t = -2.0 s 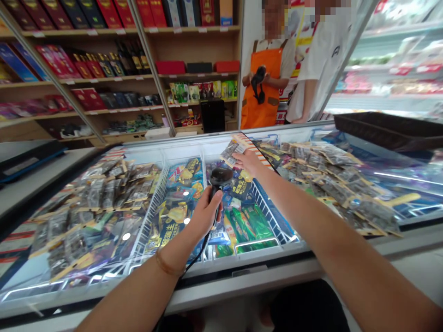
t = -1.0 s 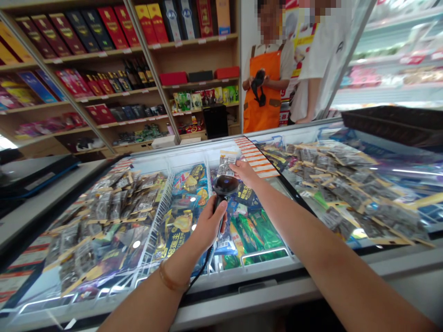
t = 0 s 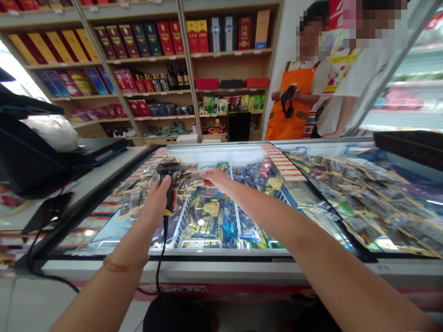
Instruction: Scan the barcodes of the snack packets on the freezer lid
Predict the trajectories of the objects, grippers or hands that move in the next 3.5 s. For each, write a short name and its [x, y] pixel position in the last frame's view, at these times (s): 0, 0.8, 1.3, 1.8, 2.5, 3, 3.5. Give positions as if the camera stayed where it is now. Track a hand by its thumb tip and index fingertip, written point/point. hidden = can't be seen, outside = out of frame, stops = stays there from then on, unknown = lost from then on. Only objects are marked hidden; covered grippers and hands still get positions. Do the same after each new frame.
black handheld barcode scanner: [167, 177] [247, 175] [278, 176] [271, 176] [275, 182] [274, 182] [240, 165]
clear snack packet with tan edges: hidden hidden [358, 218] [291, 163] [280, 161] [279, 162] [256, 165]
left hand: [174, 174]/[171, 184] [255, 174]/[247, 184] [287, 177]/[275, 186] [280, 179]/[269, 187] [284, 184]/[274, 192] [284, 185]/[273, 192] [247, 165]/[240, 176]
right hand: [196, 176]/[204, 178] [271, 181]/[277, 180] [360, 228]/[349, 217] [278, 162]/[281, 161] [272, 162]/[271, 159] [271, 162]/[272, 160] [244, 161]/[251, 165]

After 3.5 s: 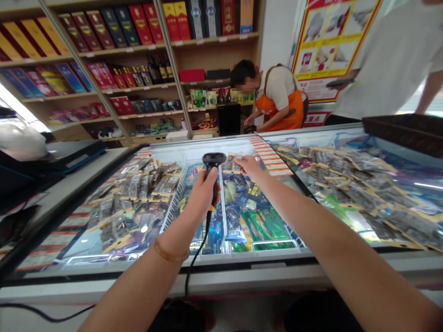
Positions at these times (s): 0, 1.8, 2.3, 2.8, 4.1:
black handheld barcode scanner: [213, 166] [231, 177] [231, 178] [237, 179] [241, 180]
clear snack packet with tan edges: [234, 163] [172, 174] stops
left hand: [219, 166]/[214, 178] [238, 180]/[233, 189] [237, 180]/[233, 189] [244, 182]/[237, 192] [248, 186]/[240, 195]

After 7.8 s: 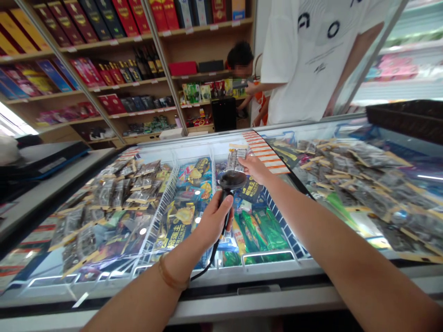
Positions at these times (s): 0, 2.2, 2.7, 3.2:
black handheld barcode scanner: [230, 184] [221, 181] [216, 184] [220, 186]
left hand: [236, 194]/[231, 202] [227, 186]/[223, 195] [221, 190]/[219, 200] [225, 193]/[221, 203]

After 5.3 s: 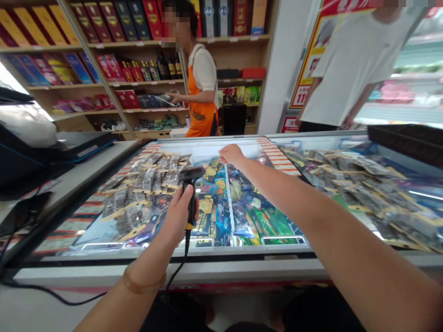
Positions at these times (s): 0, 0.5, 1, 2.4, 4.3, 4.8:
black handheld barcode scanner: [190, 181] [249, 171] [249, 176] [252, 177] [248, 169] [252, 176]
clear snack packet with tan edges: hidden hidden [334, 154] [253, 158] hidden hidden
left hand: [196, 184]/[193, 196] [255, 174]/[247, 184] [253, 181]/[246, 190] [258, 183]/[250, 191] [254, 168]/[247, 179] [258, 180]/[249, 188]

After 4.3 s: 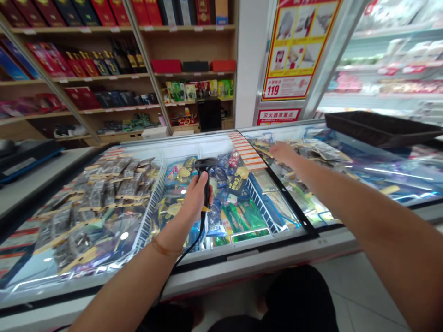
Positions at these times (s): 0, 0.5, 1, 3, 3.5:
black handheld barcode scanner: [205, 171] [212, 177] [212, 177] [176, 169] [57, 203]
clear snack packet with tan edges: hidden hidden [266, 147] hidden [139, 176]
left hand: [210, 170]/[207, 181] [217, 181]/[212, 190] [217, 183]/[213, 191] [181, 172]/[182, 185] [63, 206]/[77, 218]

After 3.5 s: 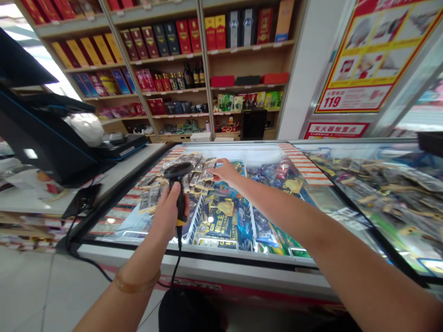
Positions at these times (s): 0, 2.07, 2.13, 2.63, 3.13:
black handheld barcode scanner: [177, 177] [279, 184] [280, 184] [282, 185] [269, 179]
left hand: [183, 180]/[181, 191] [286, 191]/[275, 201] [287, 192]/[277, 201] [289, 193]/[278, 202] [275, 184]/[267, 194]
right hand: [203, 170]/[213, 162] [275, 160]/[273, 162] [276, 160]/[274, 162] [276, 161]/[274, 163] [269, 162]/[276, 169]

